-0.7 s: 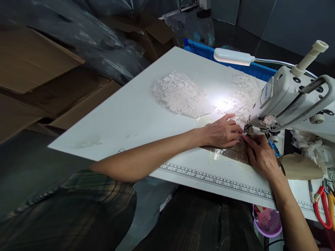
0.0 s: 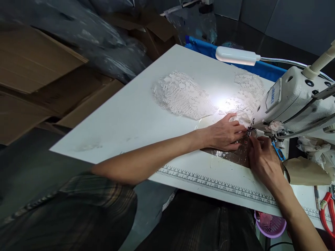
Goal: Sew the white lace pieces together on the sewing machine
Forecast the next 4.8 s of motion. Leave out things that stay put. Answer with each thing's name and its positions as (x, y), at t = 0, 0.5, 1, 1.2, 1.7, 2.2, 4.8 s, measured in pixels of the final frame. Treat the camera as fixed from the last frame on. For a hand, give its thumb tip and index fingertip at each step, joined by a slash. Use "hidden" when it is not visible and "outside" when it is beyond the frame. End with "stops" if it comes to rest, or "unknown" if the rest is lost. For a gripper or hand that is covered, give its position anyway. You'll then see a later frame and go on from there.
white lace piece: (241, 117) (240, 116) (239, 113) (241, 110) (240, 119) (242, 117) (248, 116)
left hand: (239, 143)/(242, 138) (240, 144)/(244, 136) (241, 143)/(247, 133) (242, 135)/(247, 130) (253, 107)/(257, 106) (258, 99)/(254, 102) (247, 161)/(249, 158)
right hand: (252, 148)/(247, 136) (264, 134)/(257, 139) (259, 144)/(257, 135) (257, 145)/(256, 138) (256, 145)/(255, 136) (256, 145)/(254, 138) (242, 169)/(237, 149)

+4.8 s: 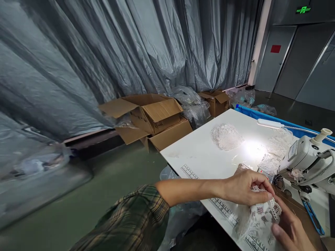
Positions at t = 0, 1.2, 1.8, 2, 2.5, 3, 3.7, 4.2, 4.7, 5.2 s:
white lace piece: (256, 208) (257, 188) (260, 183) (259, 183) (261, 180) (263, 177) (264, 174) (264, 173) (265, 171) (265, 168)
left hand: (272, 201)/(275, 201) (260, 163)/(261, 163) (266, 188)/(270, 184) (269, 188)/(273, 189) (267, 190)/(266, 193) (268, 190)/(267, 194) (265, 197)/(263, 195) (266, 193)/(265, 193) (266, 191)/(267, 185) (271, 187)/(273, 189)
right hand: (267, 214)/(263, 192) (272, 199)/(272, 199) (276, 193)/(276, 193) (273, 193)/(270, 192) (281, 193)/(275, 192) (275, 197)/(269, 184) (285, 197)/(279, 189) (278, 206)/(265, 193) stops

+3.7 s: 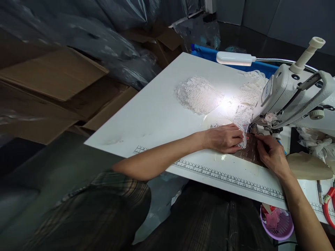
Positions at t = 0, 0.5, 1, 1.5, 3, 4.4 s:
white lace piece: (238, 128) (238, 126) (239, 124) (238, 121) (240, 120) (242, 117)
left hand: (240, 147)/(239, 145) (241, 143)/(240, 143) (241, 141)/(242, 135) (245, 136)/(247, 137) (243, 135)/(247, 136) (244, 126)/(244, 126)
right hand: (258, 141)/(252, 136) (251, 150)/(240, 143) (250, 150)/(240, 143) (251, 149)/(242, 141) (250, 147)/(243, 139) (261, 140)/(257, 135)

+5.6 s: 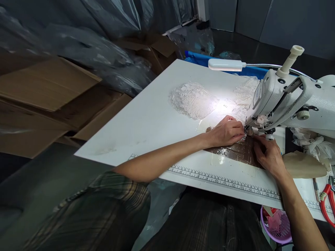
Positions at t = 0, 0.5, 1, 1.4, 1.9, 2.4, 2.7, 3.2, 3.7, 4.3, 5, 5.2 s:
white lace piece: hidden hidden hidden hidden hidden hidden hidden hidden hidden (191, 101) (213, 144) (214, 143)
left hand: (243, 133)/(242, 136) (242, 137)/(241, 138) (240, 139)/(240, 140) (240, 139)/(240, 140) (238, 141)/(239, 141) (238, 142)/(238, 139) (239, 143)/(241, 135) (240, 140)/(244, 130) (237, 131)/(236, 117) (206, 109)/(202, 114) (216, 132)/(209, 131) (221, 134)/(215, 132)
right hand: (255, 143)/(250, 137) (247, 145)/(243, 135) (256, 141)/(250, 134) (250, 145)/(243, 136) (249, 145)/(242, 137) (249, 146)/(243, 136) (254, 140)/(250, 138) (258, 146)/(257, 140) (256, 151)/(253, 143) (256, 151)/(252, 144) (256, 148)/(252, 143) (255, 150)/(249, 146)

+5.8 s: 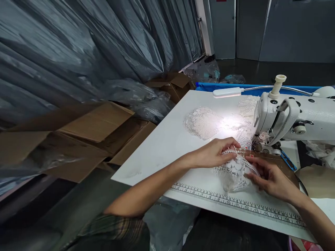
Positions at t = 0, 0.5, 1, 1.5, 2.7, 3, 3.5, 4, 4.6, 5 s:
white lace piece: (236, 169) (237, 164) (238, 163) (238, 164) (242, 154) (241, 152) (241, 151) (242, 149) stops
left hand: (237, 154)/(240, 150) (250, 132)/(252, 133) (250, 160)/(251, 161) (248, 157)/(246, 156) (246, 163)/(241, 165) (245, 163)/(242, 166) (244, 162)/(242, 165) (243, 160)/(242, 164) (241, 159)/(240, 163) (242, 156)/(241, 160)
right hand: (248, 172)/(242, 158) (266, 156)/(261, 157) (263, 157)/(257, 157) (251, 162)/(251, 168) (256, 159)/(249, 153) (262, 157)/(255, 152) (260, 159)/(252, 153) (259, 155)/(252, 147) (255, 151)/(249, 143) (261, 160)/(251, 153)

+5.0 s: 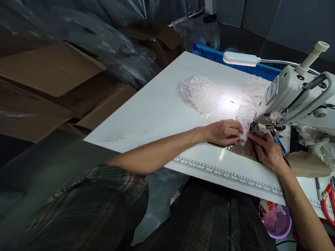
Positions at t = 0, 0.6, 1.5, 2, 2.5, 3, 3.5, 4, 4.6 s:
white lace piece: (239, 128) (239, 129) (239, 126) (239, 126) (241, 123) (241, 123) stops
left hand: (239, 137)/(236, 140) (239, 139)/(239, 141) (242, 139)/(243, 134) (242, 141)/(246, 134) (246, 135)/(246, 134) (245, 135)/(247, 133) (244, 135)/(249, 134) (244, 134)/(248, 133) (246, 132)/(246, 136)
right hand: (255, 143)/(246, 135) (254, 141)/(247, 132) (252, 148)/(242, 142) (252, 148)/(242, 141) (253, 147)/(244, 139) (253, 146)/(244, 139) (253, 145)/(244, 138) stops

